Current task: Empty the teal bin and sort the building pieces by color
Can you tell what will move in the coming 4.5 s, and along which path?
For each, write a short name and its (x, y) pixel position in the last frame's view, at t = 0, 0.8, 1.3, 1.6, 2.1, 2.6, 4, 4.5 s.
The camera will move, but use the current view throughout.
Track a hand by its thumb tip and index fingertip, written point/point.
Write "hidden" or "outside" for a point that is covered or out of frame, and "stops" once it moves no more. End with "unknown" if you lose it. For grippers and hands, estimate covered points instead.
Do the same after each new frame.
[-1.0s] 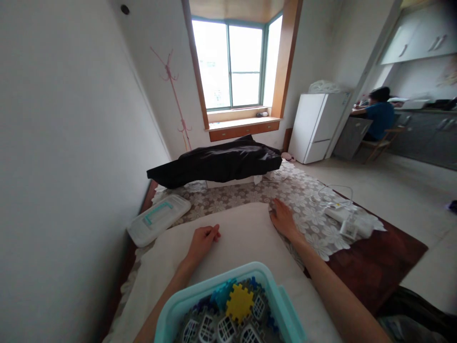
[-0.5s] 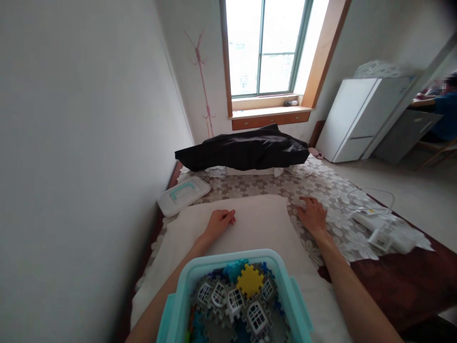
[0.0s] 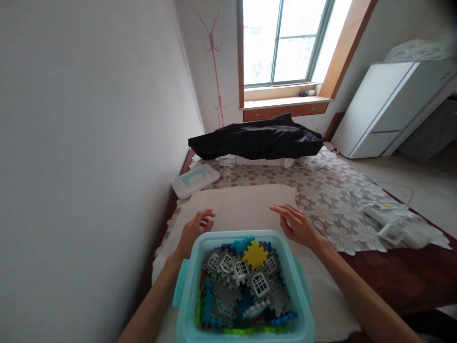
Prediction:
teal plastic bin: (241, 288) (242, 257) (249, 186) (250, 186) (251, 191) (248, 196) (242, 194) (236, 218)
pile of colorful building pieces: (244, 286) (248, 264) (249, 196) (249, 195) (250, 182) stops
left hand: (212, 223)/(212, 213) (200, 231)/(202, 219) (224, 189)/(223, 202) (225, 189)/(223, 195) (223, 192)/(222, 195) (221, 194)/(220, 189) (211, 189)/(212, 186) (201, 187)/(205, 185)
right hand: (282, 221)/(270, 209) (275, 232)/(267, 217) (275, 185)/(274, 200) (277, 189)/(277, 191) (279, 190)/(280, 194) (280, 192)/(283, 195) (280, 192)/(279, 192) (293, 201)/(274, 191)

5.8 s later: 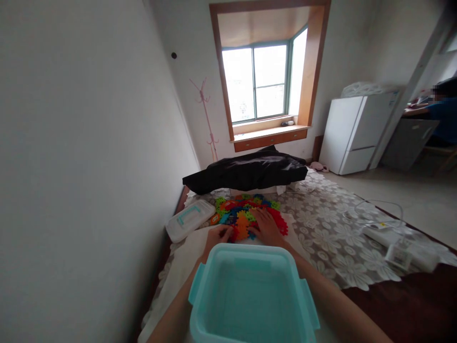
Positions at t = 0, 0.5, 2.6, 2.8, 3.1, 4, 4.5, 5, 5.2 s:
bunch of orange square tiles: (242, 227) (246, 227) (243, 230) (244, 230) (247, 223) (268, 297) stops
orange square tile: hidden hidden (214, 217) (214, 217) (214, 217) (215, 217) (218, 218) (259, 277) (255, 278)
left hand: (228, 224)/(226, 227) (239, 232)/(240, 222) unknown
right hand: (252, 225)/(248, 211) (243, 234)/(243, 218) (250, 231)/(242, 224) (249, 232)/(241, 227) (250, 224)/(250, 221) (279, 240)/(277, 235) (275, 234)/(276, 236) (257, 230)/(252, 236) (258, 226)/(258, 231)

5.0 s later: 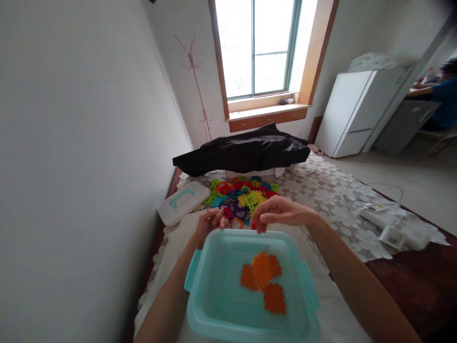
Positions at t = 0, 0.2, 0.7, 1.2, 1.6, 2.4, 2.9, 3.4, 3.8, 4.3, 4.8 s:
teal plastic bin: (250, 285) (250, 285) (250, 285) (250, 285) (250, 285) (250, 285) (250, 285) (251, 292) (253, 316) (252, 322) (254, 321)
orange tile with arched window: (237, 224) (237, 224) (237, 224) (237, 224) (237, 224) (236, 217) (235, 241) (230, 315) stops
orange square tile: hidden hidden hidden hidden hidden hidden hidden hidden (260, 217) (257, 224) (266, 309)
left hand: (219, 208)/(213, 223) (231, 212)/(230, 220) (241, 227)/(242, 217) (240, 226)/(239, 221) (239, 229)/(243, 221) (236, 211)/(234, 208) (239, 233)/(239, 225) (240, 246)/(250, 237) (244, 299)/(263, 281) (243, 300)/(260, 286) (249, 301)/(256, 279)
right hand: (258, 217)/(252, 223) (256, 211)/(256, 216) (256, 214)/(259, 216) (273, 228)/(270, 221) (275, 229)/(267, 216) (268, 234)/(265, 231) (266, 235)/(268, 235) (272, 239)/(268, 237) (267, 216)/(258, 216) (257, 222)/(250, 214) (260, 193)/(258, 193)

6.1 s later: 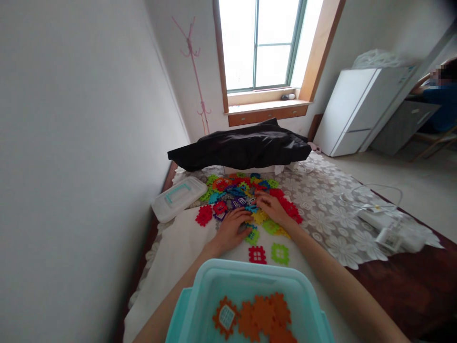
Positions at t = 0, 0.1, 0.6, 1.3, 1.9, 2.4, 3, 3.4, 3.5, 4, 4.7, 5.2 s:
orange tile with white window: (257, 195) (257, 196) (258, 198) (259, 197) (256, 201) (256, 202) (255, 203) (254, 205) (254, 203) (256, 203) (256, 207) (260, 211)
left hand: (251, 230)/(254, 221) (250, 230)/(254, 221) (250, 228)/(254, 221) (249, 227)/(254, 222) (250, 227)/(256, 222) (249, 225)/(255, 222) (250, 225)/(254, 223) (243, 215)/(246, 216) (241, 215)/(244, 215) (243, 217)/(245, 217) (245, 220)/(248, 220) (241, 221)/(247, 217)
right hand: (257, 202)/(255, 206) (262, 195)/(257, 202) (265, 192)/(259, 200) (258, 199)/(259, 192) (261, 197)/(258, 197) (260, 198)/(257, 198) (257, 201)/(257, 203) (256, 200)/(257, 204) (256, 200)/(256, 203) (260, 199)/(258, 200) (256, 203)/(254, 201) (255, 207)/(255, 206)

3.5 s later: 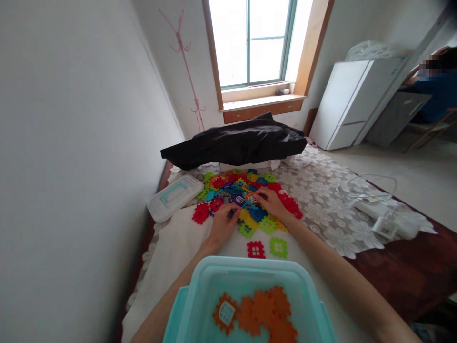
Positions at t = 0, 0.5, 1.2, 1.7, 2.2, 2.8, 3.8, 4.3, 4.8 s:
orange tile with white window: (251, 199) (253, 199) (254, 203) (257, 206) outside outside hidden hidden hidden
left hand: (239, 211)/(242, 211) (240, 213)/(243, 214) (242, 216)/(245, 216) (239, 218)/(244, 213) (234, 217)/(239, 204) (223, 213)/(227, 199) (234, 211)/(237, 208) stops
right hand: (253, 196)/(253, 199) (256, 194)/(254, 195) (253, 199)/(251, 197) (251, 202)/(251, 201) (247, 212)/(242, 216) (241, 211)/(239, 196) (247, 198)/(246, 201) (245, 206)/(239, 195) (281, 207)/(267, 196)

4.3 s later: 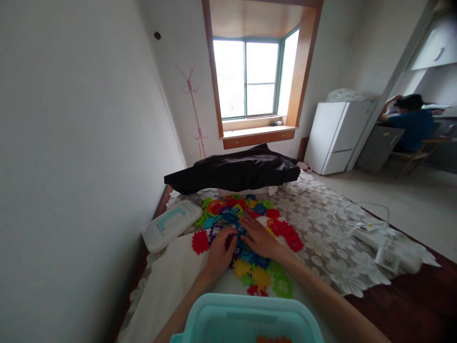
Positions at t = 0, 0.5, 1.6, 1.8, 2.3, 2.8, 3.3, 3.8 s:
orange tile with square window: hidden hidden (241, 237) (241, 236) (240, 244) (237, 242) (238, 241) (223, 229)
left hand: (235, 238)/(238, 234) (235, 238)/(238, 235) (232, 238)/(230, 226) (236, 243)/(237, 228) (240, 246)/(241, 242) (237, 247)/(239, 236) (236, 243)/(239, 234) (224, 227)/(222, 225)
right hand: (245, 234)/(239, 221) (282, 235)/(267, 223) (240, 206)/(237, 207) (242, 205)/(236, 200) (252, 219)/(251, 211) (248, 212)/(236, 202) (247, 215)/(239, 213) (243, 214)/(242, 211)

